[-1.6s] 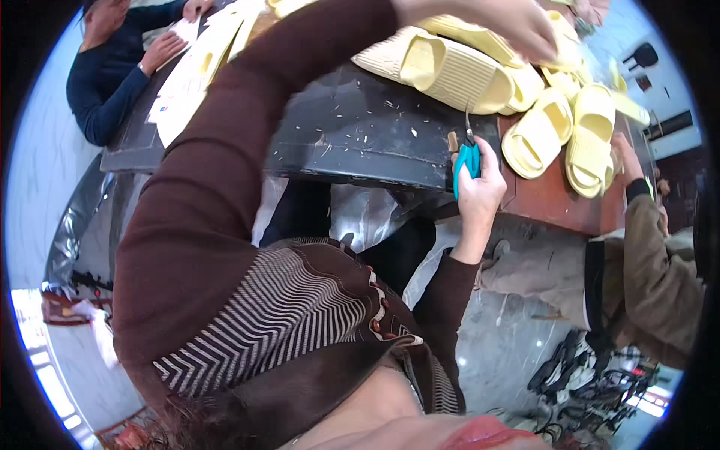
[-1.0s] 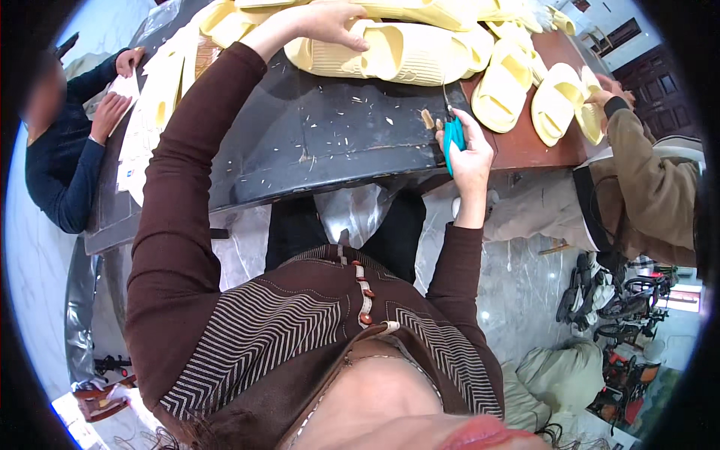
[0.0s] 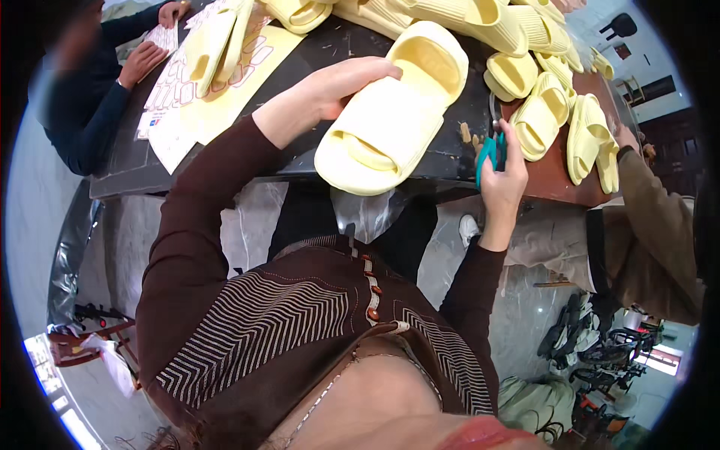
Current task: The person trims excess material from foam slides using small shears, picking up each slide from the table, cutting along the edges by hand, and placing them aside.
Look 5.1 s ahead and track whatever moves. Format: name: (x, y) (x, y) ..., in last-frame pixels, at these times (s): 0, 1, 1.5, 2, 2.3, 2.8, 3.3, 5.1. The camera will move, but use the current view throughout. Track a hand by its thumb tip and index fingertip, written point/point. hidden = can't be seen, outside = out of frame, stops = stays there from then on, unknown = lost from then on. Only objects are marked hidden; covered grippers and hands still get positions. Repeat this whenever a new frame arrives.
teal-handled shears: (494, 141) (468, 92) (468, 89) (468, 90) (469, 91) (476, 103) (479, 121) (441, 173)
pair of yellow foam slides: (396, 107) (386, 121) (387, 121) (389, 122) (389, 118) (395, 108) (391, 96) (382, 89)
left hand: (403, 76)/(407, 84) (382, 83)/(383, 75) (385, 83)/(386, 73) (387, 85)/(384, 74) (389, 83)/(387, 70) (377, 81)/(384, 58) (369, 54)/(383, 57) (353, 38)/(373, 49)
right hand: (486, 147)/(503, 123) (478, 117)/(472, 70) (480, 115)/(471, 69) (479, 114)/(472, 71) (481, 114)/(472, 73) (483, 120)/(476, 83) (475, 131)/(474, 97) (465, 180)/(435, 144)

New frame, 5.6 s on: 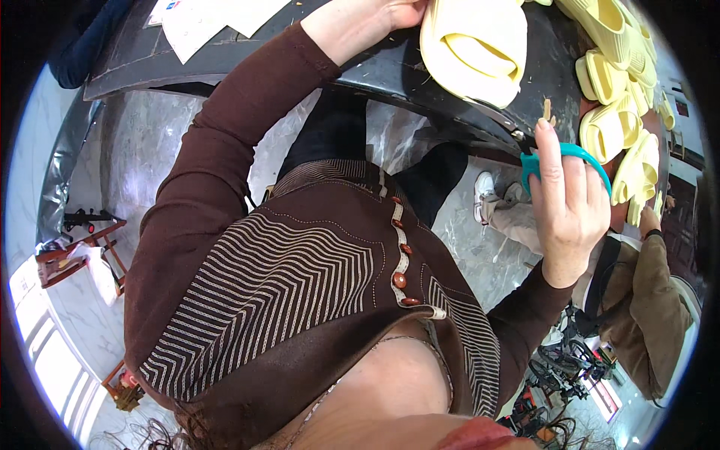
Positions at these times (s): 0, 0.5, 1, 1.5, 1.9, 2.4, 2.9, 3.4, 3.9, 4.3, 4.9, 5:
teal-handled shears: (530, 146) (530, 144) (525, 154) (599, 146) (609, 132) (607, 94) (606, 92) (601, 95) (519, 111) (514, 93) (532, 74) (543, 90)
pair of yellow foam slides: (477, 25) (477, 21) (485, 13) (523, 33) (534, 47) (507, 66) (509, 70) (502, 76) (633, 109) (658, 124) (648, 162) (648, 162)
left hand: outside outside outside (483, 37)/(511, 7) (489, 51)/(519, 17) (486, 59)/(512, 28) (492, 69)/(521, 36) (487, 61)/(512, 37) (641, 52)/(634, 59) (654, 117)/(653, 116) (640, 37)/(639, 35) unknown
right hand: (546, 165)/(538, 120) (544, 163)/(539, 116) (540, 168)/(537, 125) (591, 152)/(617, 129) (598, 140)/(624, 122) (603, 114)/(627, 89) (602, 111)/(626, 87) (594, 112)/(616, 92) (533, 104)/(552, 94) (533, 105)/(547, 101) (540, 106)/(561, 99) (543, 112)/(564, 105)

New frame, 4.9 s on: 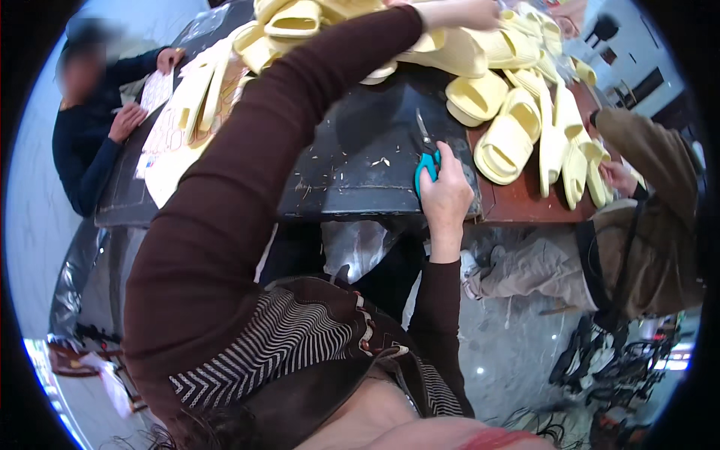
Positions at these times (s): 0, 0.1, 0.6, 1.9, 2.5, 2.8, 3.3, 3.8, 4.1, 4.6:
teal-handled shears: (429, 154) (444, 162) (452, 166) (477, 168) (484, 162) (499, 172) (526, 175) (522, 174) (519, 173) (516, 175)
pair of yellow foam slides: (436, 49) (436, 49) (453, 64) (416, 120) (422, 119) (429, 105) (440, 108) (424, 140) (412, 148) (413, 147)
left hand: (517, 53)/(518, 52) (497, 47)/(506, 45) (454, 53)/(454, 45) (415, 96)/(415, 78) (421, 102)/(423, 68) (416, 110)/(419, 47) (414, 110)/(432, 56) (407, 122)/(438, 77) (408, 124)/(440, 86) (417, 111)/(436, 90)
right hand: (446, 177)/(460, 161) (451, 180)/(466, 165) (448, 177)/(463, 159) (469, 178)/(483, 151) (470, 171)/(491, 149) (481, 174)/(506, 158) (512, 182)/(541, 164) (516, 190)/(540, 162) (511, 187)/(531, 161) (509, 187)/(523, 161)

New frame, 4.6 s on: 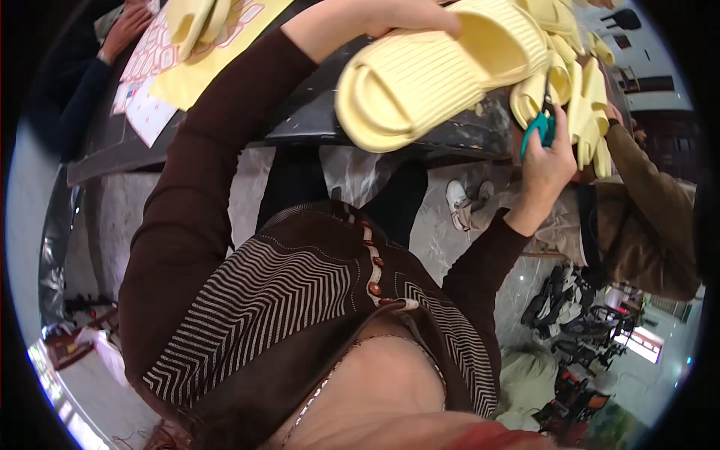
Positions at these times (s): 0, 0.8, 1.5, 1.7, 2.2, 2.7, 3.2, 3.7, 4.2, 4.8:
teal-handled shears: (546, 116) (506, 123) (498, 130) (499, 132) (497, 133) (500, 141) (496, 143) (515, 141) (509, 135) (508, 139)
pair of yellow foam slides: (444, 70) (452, 24) (448, 33) (450, 36) (449, 40) (450, 51) (447, 61) (437, 50) stops
left hand: (461, 33)/(474, 13) outside outside outside outside/(463, 3) outside/(465, 5) outside/(460, 5) outside outside/(459, 4) outside/(461, 7)
right hand: (536, 125)/(555, 105) (492, 128)/(513, 102) (507, 154)/(501, 108) (508, 153)/(504, 107) (508, 154)/(502, 109) (522, 165)/(507, 115) (516, 170)/(501, 121) (526, 163)/(522, 122) (524, 155)/(515, 116) (522, 154)/(513, 119)

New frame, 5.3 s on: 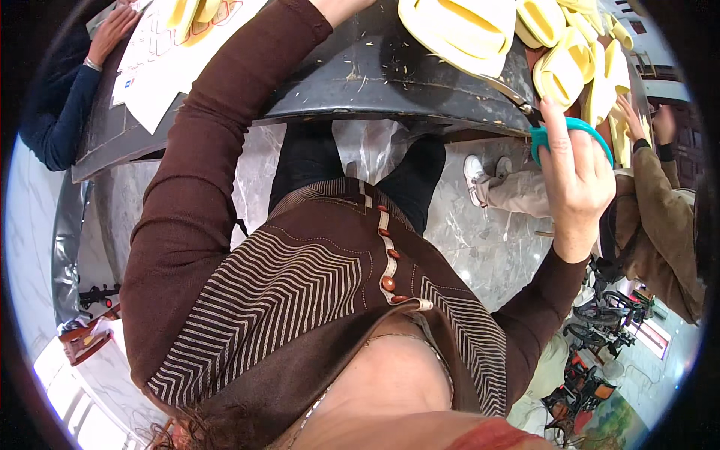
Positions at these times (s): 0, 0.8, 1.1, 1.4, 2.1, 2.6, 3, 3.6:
teal-handled shears: (537, 118) (530, 108) (504, 124) (502, 88) (475, 68) (490, 78) (502, 88) (499, 57)
pair of yellow foam slides: (459, 20) (459, 16) (447, 4) outside (588, 9) (591, 21) stops
right hand: (551, 139)/(543, 100) (544, 132)/(536, 87) (513, 138)/(513, 106) (503, 101)/(508, 76) (469, 53)/(479, 29) (485, 64)/(493, 42) (507, 82)/(518, 60) (489, 60)/(498, 35)

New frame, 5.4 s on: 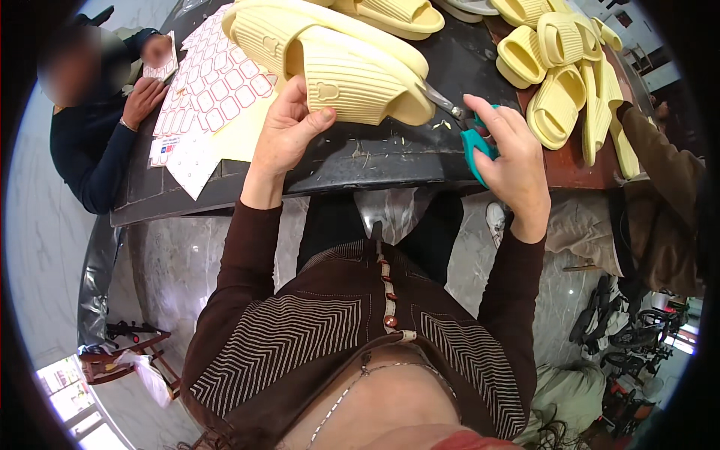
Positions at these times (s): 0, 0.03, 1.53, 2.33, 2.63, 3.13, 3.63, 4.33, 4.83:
teal-handled shears: (468, 120) (467, 120) (466, 129) (466, 112) (468, 111) (472, 121) (491, 117) (475, 112) (502, 125)
pair of yellow foam slides: (326, 62) (325, 62) (319, 65) (326, 60) (324, 61) (321, 63) (342, 57) (355, 54) (358, 71)
left hand: (329, 107)/(328, 88) (330, 108)/(328, 88) (326, 113)/(325, 93) (319, 102)/(317, 65) (324, 106)/(322, 71) (324, 112)/(320, 72) (317, 94)/(313, 54) (332, 63)/(340, 40) (381, 94)/(379, 67)
right hand: (475, 142)/(468, 100) (475, 141)/(467, 99) (471, 149)/(464, 111) (476, 129)/(468, 88) (481, 127)/(468, 87) (482, 139)/(471, 100) (489, 136)/(485, 97) (468, 128)/(473, 92) (487, 134)/(496, 106)

